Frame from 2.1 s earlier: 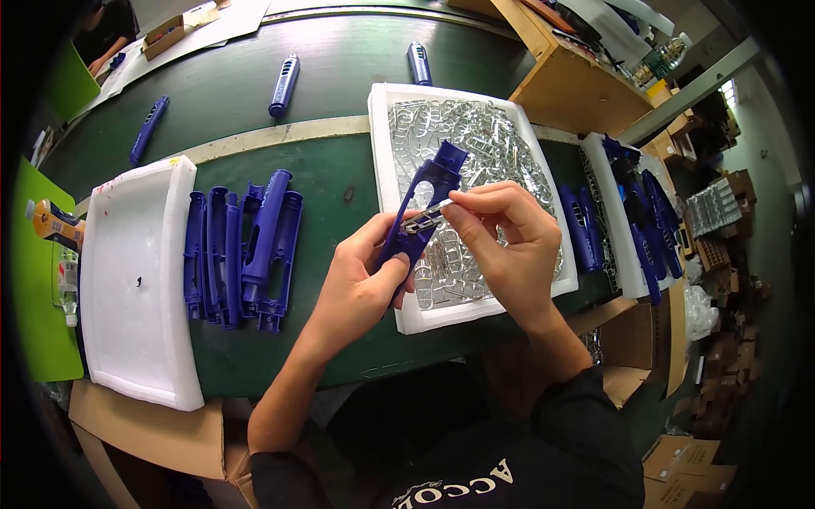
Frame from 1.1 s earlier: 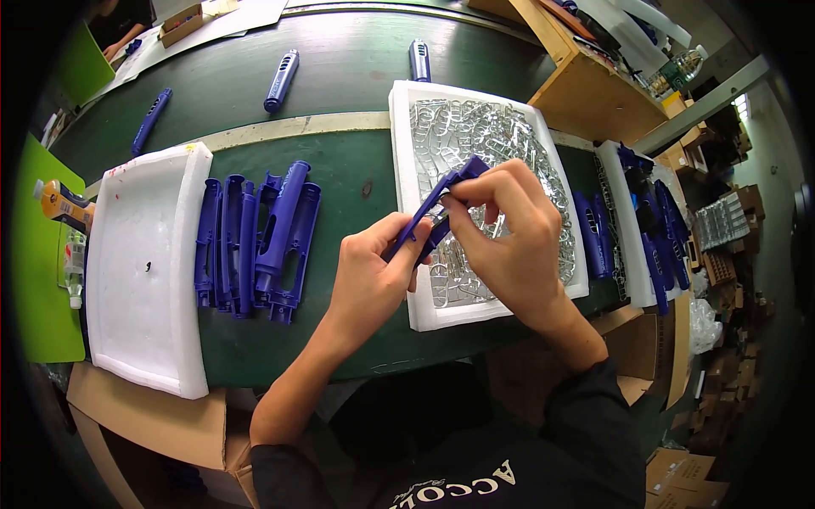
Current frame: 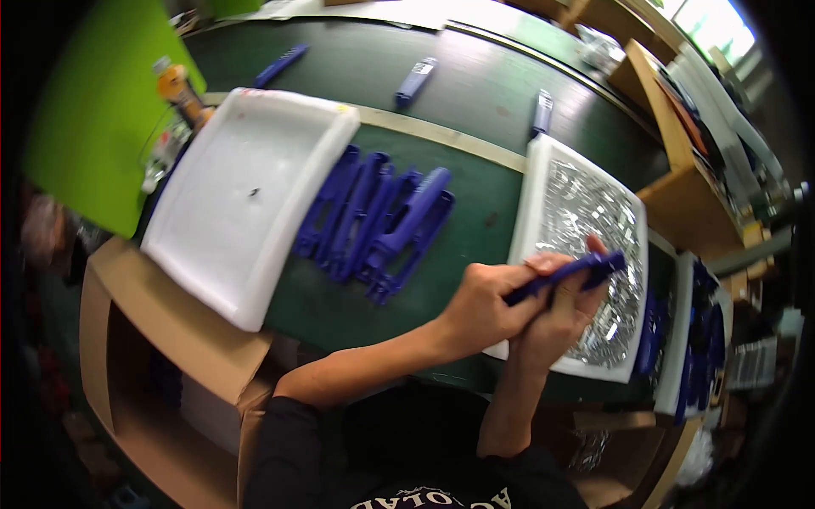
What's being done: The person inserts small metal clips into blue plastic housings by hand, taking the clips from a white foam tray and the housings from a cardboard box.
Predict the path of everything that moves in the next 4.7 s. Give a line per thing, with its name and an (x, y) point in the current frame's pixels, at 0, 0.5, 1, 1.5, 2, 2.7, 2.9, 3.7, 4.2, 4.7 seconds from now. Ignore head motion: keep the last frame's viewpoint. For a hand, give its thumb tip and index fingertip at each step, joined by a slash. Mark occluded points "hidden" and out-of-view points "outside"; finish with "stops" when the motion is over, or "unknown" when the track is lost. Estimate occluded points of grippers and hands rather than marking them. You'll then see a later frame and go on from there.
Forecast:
blue plastic housing: (564, 277) (599, 287) (612, 302) (624, 299) (614, 301) (618, 309) (609, 310) (597, 304) (593, 307) (600, 298)
small metal clip: hidden (615, 277) (618, 304) (645, 301) (630, 302) (639, 307) (626, 308) (611, 303) stops
left hand: (542, 285)/(546, 267) (540, 316)/(567, 258) (539, 347)/(571, 274) (526, 320)/(546, 255) (537, 333)/(545, 284) (538, 317)/(542, 280) (532, 317)/(540, 288) (535, 308)/(530, 315) (532, 308)/(544, 280) (536, 330)/(561, 268)
right hand: (580, 265)/(583, 236) (578, 296)/(588, 277) (578, 323)/(582, 294) (585, 298)/(583, 278) (591, 308)/(590, 287) (581, 312)/(601, 268) (563, 308)/(579, 274) (551, 300)/(564, 279) (557, 302)/(583, 273) (577, 311)/(584, 291)

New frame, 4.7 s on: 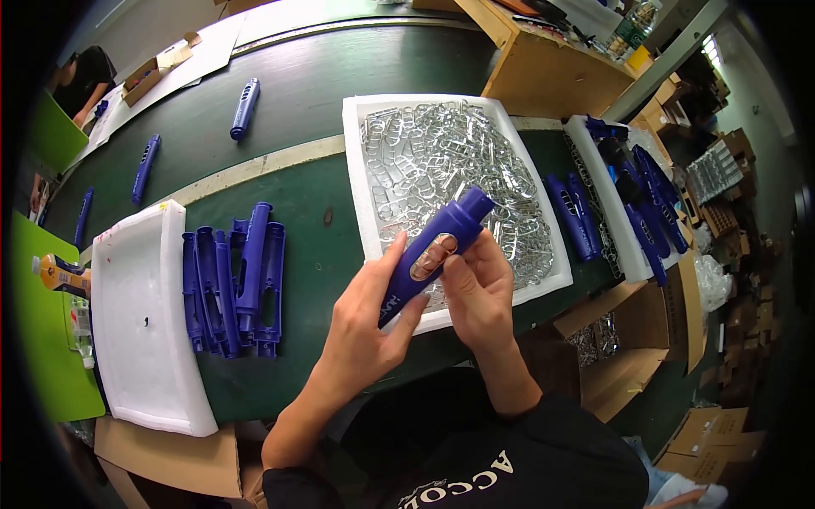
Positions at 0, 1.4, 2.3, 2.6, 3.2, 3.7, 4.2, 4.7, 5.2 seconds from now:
blue plastic housing: (432, 257) (317, 82) (271, 116) stops
blue plastic housing: (253, 265) (253, 265) (258, 284) (299, 174) (332, 245) (279, 234) (397, 316) (398, 334) (403, 342)
small metal clip: (433, 256) (311, 65) (272, 100) stops
small metal clip: hidden hidden hidden hidden (421, 140) (415, 277) (412, 336) (394, 328) (403, 324)
left hand: (423, 303)/(403, 232) (355, 248)/(323, 213) (373, 251)/(372, 241) (328, 237)/(325, 227) (350, 233)/(343, 209) (282, 230)/(292, 210) (398, 337)/(393, 292) (403, 335)/(409, 330) (403, 338)/(399, 321)
right hand: (449, 264)/(447, 238) (306, 78)/(326, 81) (305, 227)/(293, 214) (380, 205)/(396, 209) (416, 142)/(423, 127) (424, 263)/(419, 238) (431, 311)/(438, 297) (405, 318)/(413, 302) (407, 325)/(387, 303)

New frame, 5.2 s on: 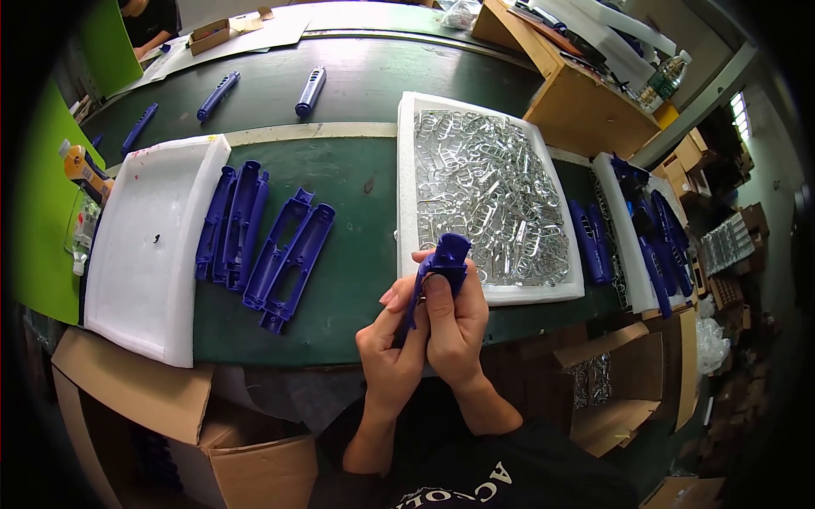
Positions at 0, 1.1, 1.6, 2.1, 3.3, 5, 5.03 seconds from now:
blue plastic housing: (429, 288) (434, 279) (424, 289) (402, 281) (356, 100) (404, 62) (404, 62)
blue plastic housing: (298, 268) (298, 268) (298, 268) (298, 268) (298, 268) (368, 288) (366, 287)
small metal clip: (425, 285) (436, 273) (428, 288) (409, 273) hidden (415, 49) (415, 49)
left hand: (421, 303)/(420, 288) (451, 331)/(417, 272) (450, 340)/(415, 274) (441, 317)/(399, 263) (369, 290)/(379, 282) (386, 300)/(374, 261) (383, 301)/(372, 263)
right hand: (433, 279)/(418, 257) (462, 279)/(459, 257) (465, 296)/(449, 264) (445, 287)/(455, 243) (353, 84)/(365, 79) (438, 202)/(454, 192) (439, 208)/(457, 199)

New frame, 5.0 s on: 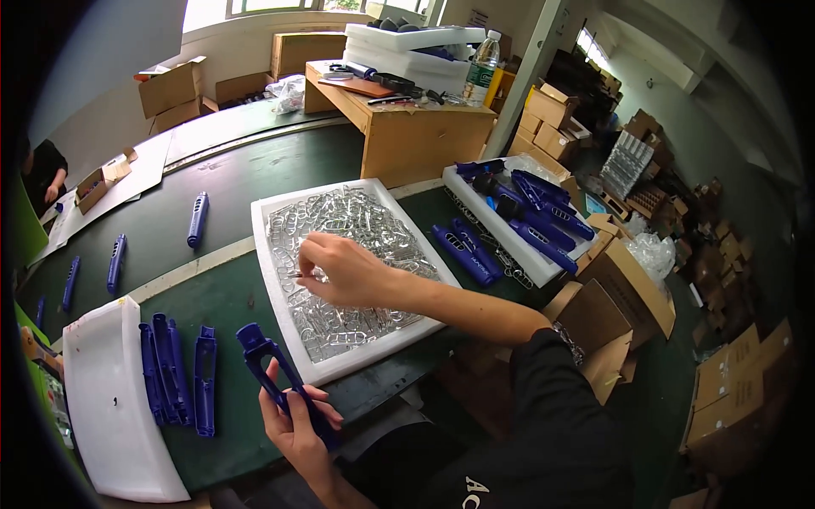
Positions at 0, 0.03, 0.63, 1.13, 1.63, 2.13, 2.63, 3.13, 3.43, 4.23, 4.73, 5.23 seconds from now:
blue plastic housing: (285, 384) (283, 384) (304, 385) (288, 392) (297, 379) (301, 371) (296, 376) (290, 371) (286, 375) (211, 238) (222, 221) (189, 231)
blue plastic housing: (205, 380) (205, 380) (205, 380) (205, 380) (205, 380) (205, 380) (205, 380) (205, 380) (205, 380) (205, 380) (205, 380) (222, 391)
small metal clip: (303, 276) (303, 283) (334, 340) (327, 358) (287, 378) (300, 371) (300, 372) (300, 373) (299, 382) (211, 209) (200, 213) (189, 217)
left hand: (294, 389)/(275, 362) (293, 390)/(274, 364) (304, 385)/(299, 362) (292, 396)/(295, 376) (320, 398)/(314, 381) (319, 383)/(318, 376) (315, 390)/(308, 377) (341, 393)/(294, 361) (348, 403)/(295, 364) (282, 388)/(231, 369) (285, 386)/(265, 368) (277, 424)/(259, 408)
right hand: (306, 291)/(314, 277) (307, 296)/(317, 282) (331, 345)/(320, 314) (333, 346)/(326, 334) (303, 363)/(302, 355) (308, 367)/(294, 345) (303, 371)/(291, 351) (327, 356)/(308, 347) (328, 371)/(308, 364) (210, 223)/(232, 210) (213, 203)/(224, 190) (239, 357)/(232, 336)

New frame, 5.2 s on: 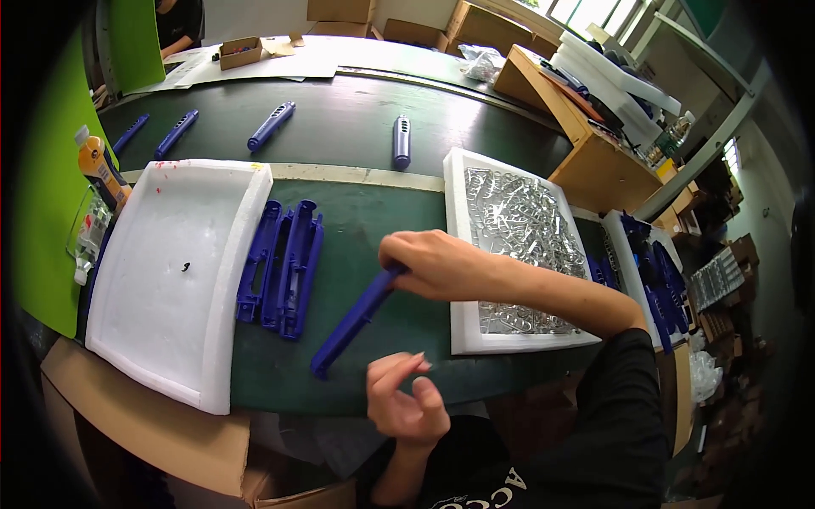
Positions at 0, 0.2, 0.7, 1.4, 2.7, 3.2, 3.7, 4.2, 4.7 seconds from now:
blue plastic housing: (357, 318) (436, 353) (422, 338) (422, 335) (457, 342) (474, 342) stops
small metal clip: hidden hidden hidden (510, 284) (463, 330) (468, 340) (475, 339) stops
left hand: (423, 380)/(412, 357) (434, 363)/(394, 337) (409, 341)/(411, 308) (398, 341)/(409, 304) (455, 348)/(465, 358) (460, 356)/(459, 344) (459, 359)/(456, 361) (464, 358)/(465, 348) (460, 360)/(461, 378)
right hand: (391, 292)/(394, 267) (460, 336)/(459, 306) (501, 279)/(505, 261) (516, 291)/(516, 272) (469, 323)/(495, 283) (475, 334)/(465, 309) (478, 335)/(460, 314) (479, 333)/(455, 323) (479, 336)/(465, 316)

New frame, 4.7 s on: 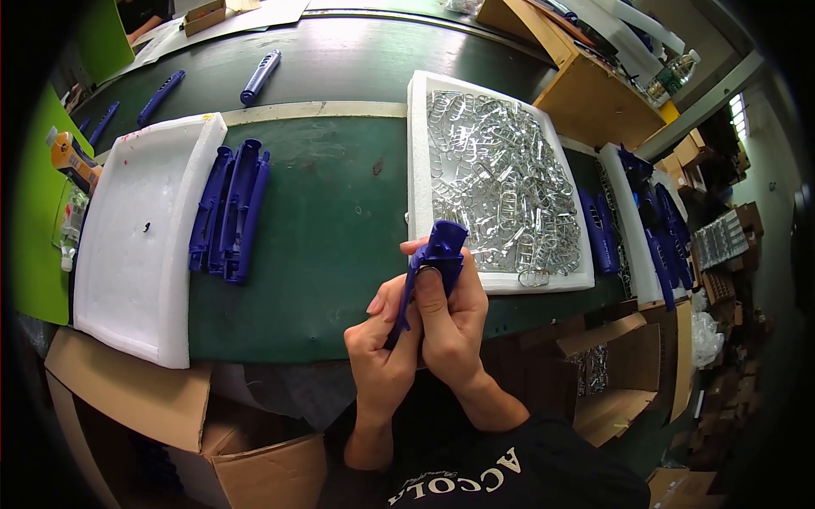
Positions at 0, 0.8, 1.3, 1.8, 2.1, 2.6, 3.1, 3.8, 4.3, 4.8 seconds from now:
blue plastic housing: (424, 282) (428, 272) (427, 266) (415, 239) (385, 91) (394, 68) (359, 60) stops
blue plastic housing: (255, 215) (255, 215) (255, 215) (255, 215) (255, 215) (255, 215) (252, 218) (303, 240) (372, 295) (363, 294)
small metal clip: (424, 275) (426, 283) (423, 275) (426, 230) (382, 63) (386, 54) (362, 47) stops
small metal clip: hidden hidden hidden hidden (533, 276) (533, 276) (533, 276) (533, 276) (526, 276) (486, 373)
left hand: (412, 302)/(417, 323) (441, 319)/(390, 247) (446, 317)/(394, 251) (428, 304)/(389, 243) (388, 285)/(365, 244) (397, 276)/(399, 260) (395, 278)/(405, 268) (358, 281)/(379, 267) (338, 284)/(371, 251) (337, 292)/(351, 257)
right hand: (422, 272)/(408, 248) (467, 265)/(439, 248) (458, 257)/(422, 250) (403, 287)/(430, 222) (366, 98)/(394, 83) (376, 67)/(397, 61) (281, 209)/(265, 199) (339, 250)/(340, 220) (520, 290)/(513, 268) (485, 390)/(487, 371)

